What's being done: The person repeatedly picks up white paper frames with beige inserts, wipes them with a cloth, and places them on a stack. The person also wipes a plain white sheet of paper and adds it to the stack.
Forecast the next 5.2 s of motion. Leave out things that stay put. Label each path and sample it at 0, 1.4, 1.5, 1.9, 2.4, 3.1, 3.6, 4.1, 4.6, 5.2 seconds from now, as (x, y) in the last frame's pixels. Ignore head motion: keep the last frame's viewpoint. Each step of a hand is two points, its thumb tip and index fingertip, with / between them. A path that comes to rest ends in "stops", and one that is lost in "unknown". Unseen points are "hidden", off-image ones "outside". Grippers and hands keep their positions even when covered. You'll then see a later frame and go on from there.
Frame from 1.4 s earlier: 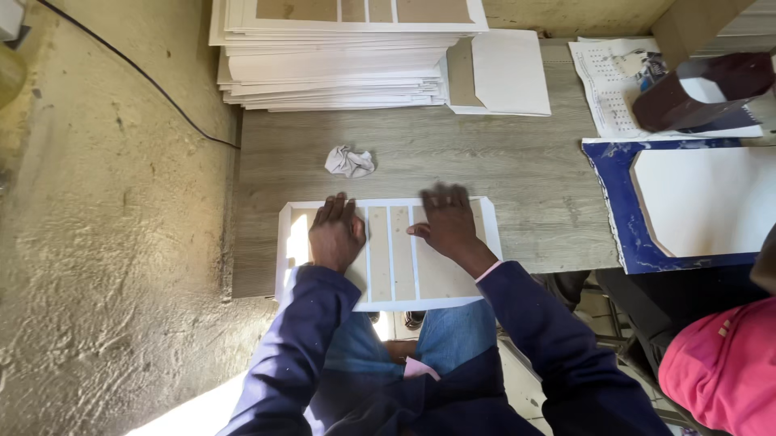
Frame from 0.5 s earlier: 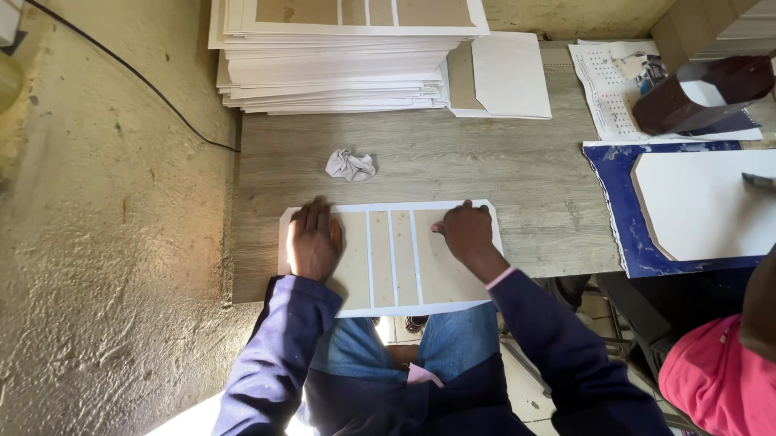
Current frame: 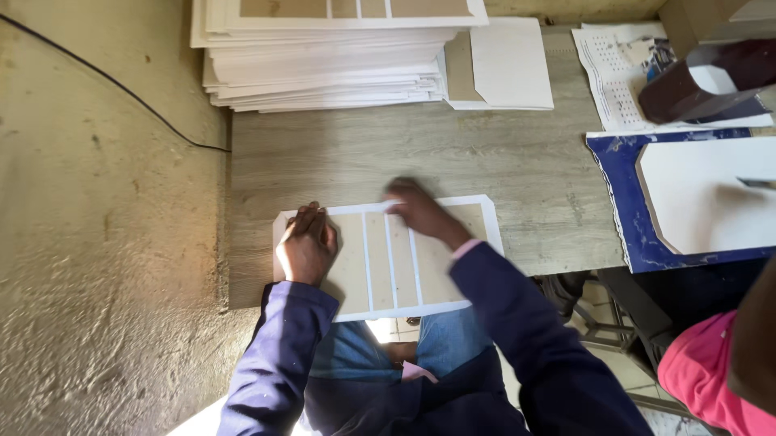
white paper cover with beige cardboard panels: (388, 258) (389, 261) (385, 256) (394, 299) (456, 265) (387, 237) (393, 246) stops
crumpled white cloth: (393, 200) (347, 152) stops
left hand: (324, 223)/(325, 212) (370, 345)/(361, 348) (318, 323)/(322, 321) (332, 263)/(317, 267) (397, 356)/(374, 302) (309, 202)/(304, 194) (371, 231)/(373, 210) (376, 222)/(382, 212) (349, 226)/(342, 209) (333, 220)/(323, 204)
right hand: (380, 209)/(381, 194) (379, 172)/(387, 174) (394, 188)/(385, 187) (345, 268)/(320, 216) (461, 229)/(436, 229) (438, 195)/(438, 181) (387, 217)/(393, 198) (389, 219)/(404, 194) (395, 220)/(415, 198) (417, 220)/(451, 189)

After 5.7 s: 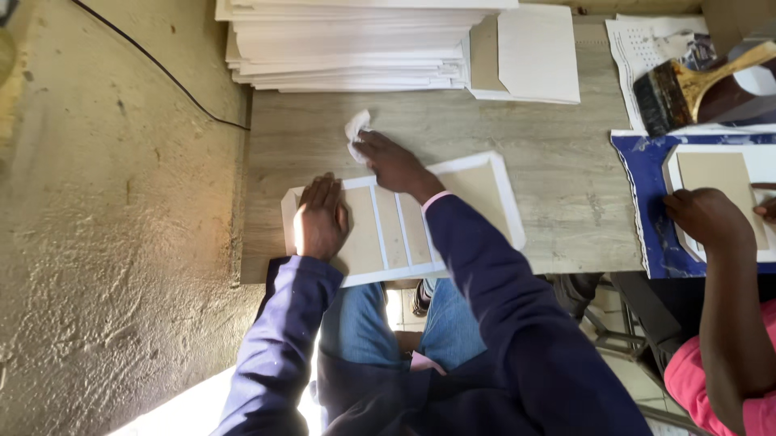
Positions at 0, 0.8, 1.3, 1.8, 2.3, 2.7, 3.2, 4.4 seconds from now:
white paper cover with beige cardboard panels: (400, 222) (398, 231) (400, 227) (401, 250) (386, 267) stops
crumpled white cloth: (359, 134) (449, 160) (300, 166) (390, 118) stops
left hand: (341, 204)/(339, 181) (338, 204)/(338, 191) (358, 219)/(355, 214) (336, 277)/(314, 268) (323, 173)/(330, 174) (319, 166)/(319, 162) (315, 180)/(314, 176) (323, 180)/(329, 180)
right hand: (369, 160)/(356, 140) (445, 186)/(449, 181) (308, 196)/(305, 194) (429, 215)/(441, 204) (440, 163)/(433, 167) (428, 153)/(431, 148) (431, 162)/(426, 166) (438, 163)/(430, 173)

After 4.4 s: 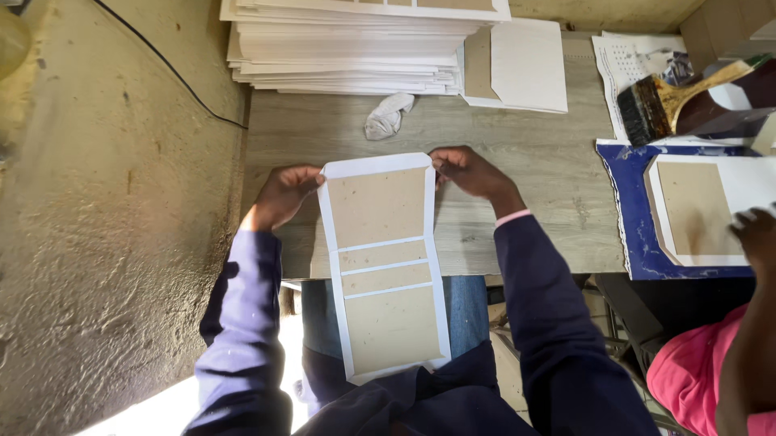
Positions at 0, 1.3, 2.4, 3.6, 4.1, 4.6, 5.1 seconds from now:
white paper cover with beige cardboard panels: (384, 264) (392, 269) (384, 302) (393, 290) (394, 291) (397, 293) (399, 284)
crumpled white cloth: (387, 117) (382, 115) (465, 106) stops
left hand: (321, 177)/(327, 177) (360, 193)/(360, 180) (281, 212)/(292, 204) (329, 197)/(331, 190) (331, 203)/(329, 197) (333, 211)/(335, 202) (338, 193)/(342, 186)
right hand: (433, 163)/(425, 172) (378, 132)/(377, 120) (378, 335)/(387, 308) (439, 187)/(439, 184) (446, 190)/(442, 191) (455, 194)/(450, 194) (436, 183)/(430, 179)

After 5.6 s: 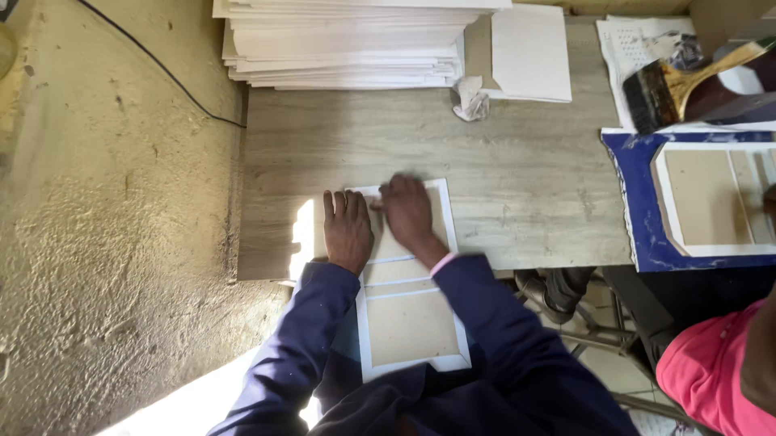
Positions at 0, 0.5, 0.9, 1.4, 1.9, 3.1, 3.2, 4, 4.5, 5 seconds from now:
white paper cover with beige cardboard panels: (406, 280) (407, 283) (409, 281) (408, 280) (414, 282) (409, 201) (407, 203) (397, 192) (396, 195) (395, 183)
crumpled white cloth: (470, 99) (470, 99) (387, 148) (384, 165) (523, 181) (535, 188) (516, 184) (440, 204) (407, 174) (390, 130)
left hand: (361, 215)/(360, 196) (370, 208)/(371, 194) (375, 207)/(378, 189) (370, 209)/(375, 201) (369, 285)/(358, 283) (445, 250)/(428, 209) (415, 218)/(389, 192) (393, 199)/(367, 177) (384, 197)/(366, 177) (372, 205)/(358, 177)
right hand: (373, 209)/(383, 191) (397, 202)/(416, 193) (390, 166)/(380, 146) (382, 197)/(384, 194) (505, 198)/(509, 194) (550, 186)/(552, 186) (521, 190)/(522, 189) (432, 221)/(431, 220) (405, 194)/(406, 197) (384, 150)/(386, 152)

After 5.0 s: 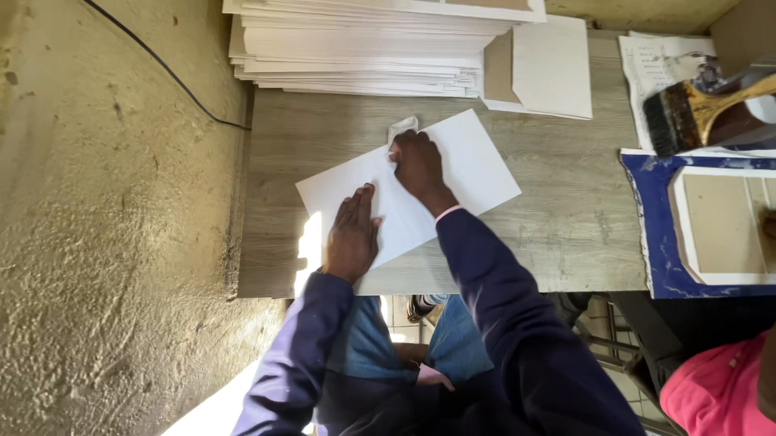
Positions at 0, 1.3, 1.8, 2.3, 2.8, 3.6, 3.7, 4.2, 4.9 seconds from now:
white paper cover with beige cardboard panels: (409, 191) (426, 230) (425, 227) (428, 225) (444, 211) (441, 236) (443, 244) (697, 130) outside
crumpled white cloth: (403, 132) (460, 168) (473, 165) (467, 231) (329, 199) (318, 240) (283, 237) (307, 234) (304, 239)
left hand: (383, 214)/(369, 184) (384, 232)/(368, 198) (379, 230)/(364, 199) (422, 244)/(403, 206) (431, 250)/(431, 220) (325, 237)/(331, 246) (284, 224)/(293, 236) (300, 233)/(294, 236) (299, 236)/(296, 238)
right hand: (395, 153)/(397, 156) (452, 170)/(464, 161) (463, 180)/(471, 176) (450, 237)/(460, 230) (324, 217)/(319, 201) (392, 296)/(403, 246) (408, 322)/(413, 276) (768, 144)/(746, 154) outside

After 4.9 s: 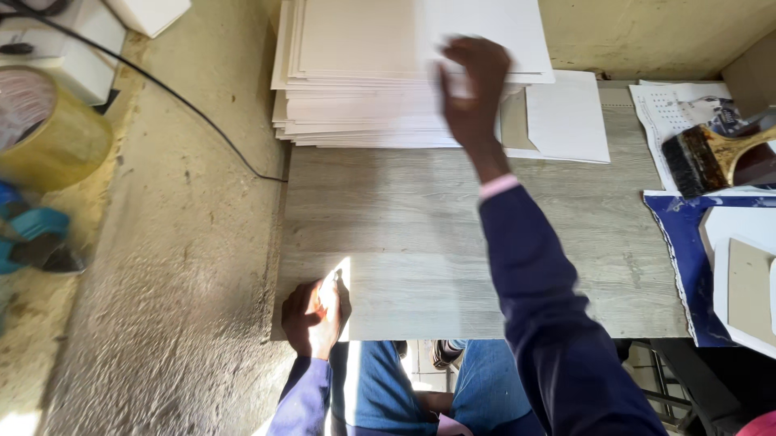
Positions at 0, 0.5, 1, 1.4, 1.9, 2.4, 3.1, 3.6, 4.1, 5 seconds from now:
crumpled white cloth: (333, 285) (330, 288) (372, 211) (417, 235) (393, 213) (460, 200) stops
white paper cover with beige cardboard panels: (553, 116) (551, 119) (577, 152) (572, 119) (564, 128) (515, 327) (474, 341) (437, 321) (431, 291) (434, 294)
left hand: (329, 283)/(326, 285) (331, 282)/(328, 287) (380, 200)/(376, 211) (431, 220)/(426, 228) (397, 201)/(399, 200) (454, 232)/(429, 215) (414, 355)/(404, 323) (343, 295)/(336, 289) (354, 242)/(346, 236) (422, 261)/(423, 239)
right hand: (447, 66)/(452, 52) (592, 125)/(605, 146) (587, 204)/(586, 209) (623, 139)/(603, 162) (595, 156)/(597, 159) (582, 358)/(570, 344) (538, 346)/(504, 323) (546, 273)/(536, 267) (507, 239)/(510, 234) (430, 256)/(434, 248)

